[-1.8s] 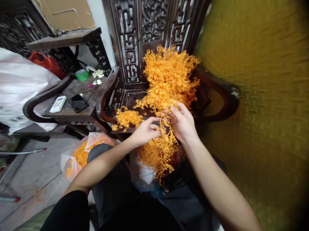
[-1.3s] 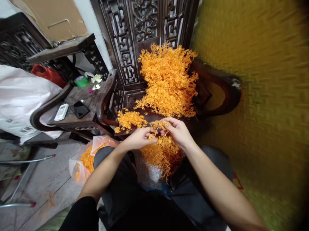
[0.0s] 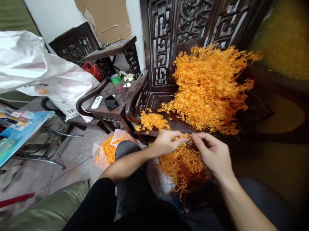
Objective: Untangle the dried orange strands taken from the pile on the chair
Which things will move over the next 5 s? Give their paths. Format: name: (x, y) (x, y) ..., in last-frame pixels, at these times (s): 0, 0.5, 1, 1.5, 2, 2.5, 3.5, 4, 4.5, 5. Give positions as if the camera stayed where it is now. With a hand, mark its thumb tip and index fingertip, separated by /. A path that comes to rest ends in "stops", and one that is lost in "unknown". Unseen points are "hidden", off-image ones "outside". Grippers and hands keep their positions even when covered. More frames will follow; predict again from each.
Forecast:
tangled sprig of dried orange strands: (186, 140) (183, 148) (182, 153) (182, 140) (191, 147) (193, 150) (195, 144) (193, 148) (201, 142) (189, 147)
left hand: (189, 140)/(186, 144) (187, 148)/(184, 150) (193, 142)/(189, 144) (187, 132)/(183, 134) (198, 136)/(189, 137) (185, 123)/(194, 126) (185, 129)/(177, 125) (200, 141)/(187, 132) unknown
right hand: (195, 135)/(193, 137) (184, 145)/(180, 137) (215, 132)/(208, 127) (184, 138)/(184, 142) (194, 133)/(196, 144) (220, 129)/(213, 120) (251, 126)/(238, 130) (198, 133)/(193, 138) (215, 129)/(211, 135) (227, 128)/(222, 128)

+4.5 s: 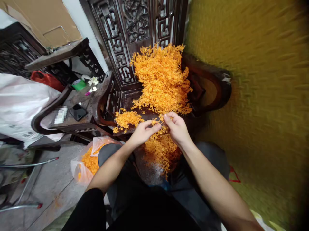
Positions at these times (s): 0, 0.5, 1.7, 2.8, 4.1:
tangled sprig of dried orange strands: (160, 128) (154, 135) (157, 127) (151, 137) (151, 134)
right hand: (165, 114)/(167, 120) (172, 111)/(172, 113) (160, 119)/(157, 112) unknown

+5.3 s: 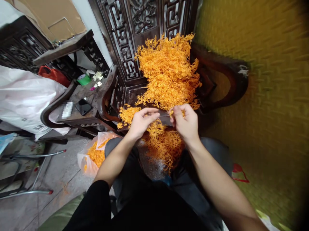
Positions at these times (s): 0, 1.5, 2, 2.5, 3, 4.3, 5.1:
tangled sprig of dried orange strands: (155, 128) (156, 128) (152, 129) (146, 127) (157, 122) (153, 129) (164, 125)
left hand: (160, 114)/(158, 112) (149, 114)/(147, 114) (150, 112)/(146, 113) (140, 105)/(140, 107) (139, 105)/(140, 107) (161, 120)/(158, 121) (156, 114)/(156, 116)
right hand: (170, 109)/(169, 115) (171, 113)/(168, 112) (162, 124)/(161, 126) (163, 116)/(159, 114) (175, 105)/(173, 113) (156, 122)/(160, 124) (177, 112)/(173, 108)

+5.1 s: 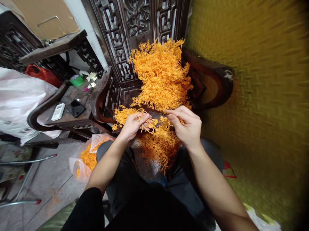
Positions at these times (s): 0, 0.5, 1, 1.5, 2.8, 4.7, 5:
tangled sprig of dried orange strands: (158, 126) (146, 121) (144, 115) (152, 127) (151, 118) (156, 152) (155, 150)
left hand: (150, 115)/(150, 117) (151, 117)/(148, 114) (139, 111)/(136, 111) (144, 116)/(144, 117) (139, 115)/(140, 114) (155, 162)/(153, 151) (151, 155)/(146, 153)
right hand: (170, 113)/(166, 109) (150, 125)/(149, 119) (211, 99)/(205, 108) (168, 112)/(164, 113) (178, 147)/(170, 145) (161, 149)/(163, 145) (163, 149)/(164, 146)

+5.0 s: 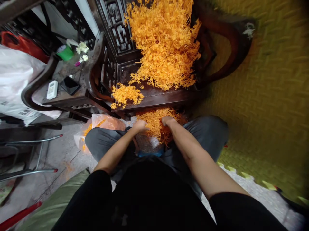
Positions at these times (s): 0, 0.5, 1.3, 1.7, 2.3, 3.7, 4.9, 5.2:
tangled sprig of dried orange strands: (154, 127) (142, 104) (148, 93) (148, 95) (145, 98) (149, 87) (148, 97) (150, 96)
left hand: (149, 131)/(145, 130) (139, 110)/(141, 105) (152, 96)/(150, 88) (150, 95)/(152, 95) (147, 92)/(146, 96) (134, 78)/(132, 79) (151, 89)/(148, 90) (152, 87)/(146, 91)
right hand: (161, 126)/(163, 123) (156, 124)/(158, 122) (150, 91)/(151, 92) (149, 89)/(150, 91) (146, 90)/(145, 95) (176, 72)/(171, 73) (150, 88)/(151, 89) (143, 99)/(146, 88)

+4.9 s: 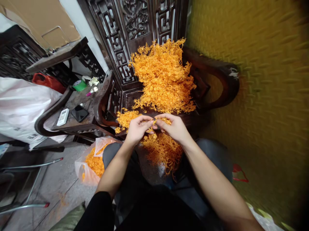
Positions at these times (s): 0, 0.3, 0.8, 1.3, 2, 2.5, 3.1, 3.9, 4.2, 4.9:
tangled sprig of dried orange strands: (153, 128) (155, 127) (154, 131) (150, 126) (150, 131) (142, 127) (151, 122) (148, 130) (150, 129) (153, 126)
left hand: (156, 122)/(152, 121) (157, 120)/(150, 121) (158, 122)/(152, 125) (148, 121)/(148, 116) (155, 129)/(154, 122) (145, 116)/(141, 112) (154, 124)/(149, 113) (143, 119)/(141, 114) (151, 125)/(146, 111) (143, 122)/(145, 115)
right hand: (155, 121)/(155, 120) (148, 130)/(150, 119) (162, 113)/(162, 117) (162, 119)/(157, 112) (153, 126)/(151, 125) (161, 120)/(160, 119) (154, 118)/(153, 120) (152, 130)/(150, 120) (150, 127)/(150, 128) (162, 117)/(165, 119)

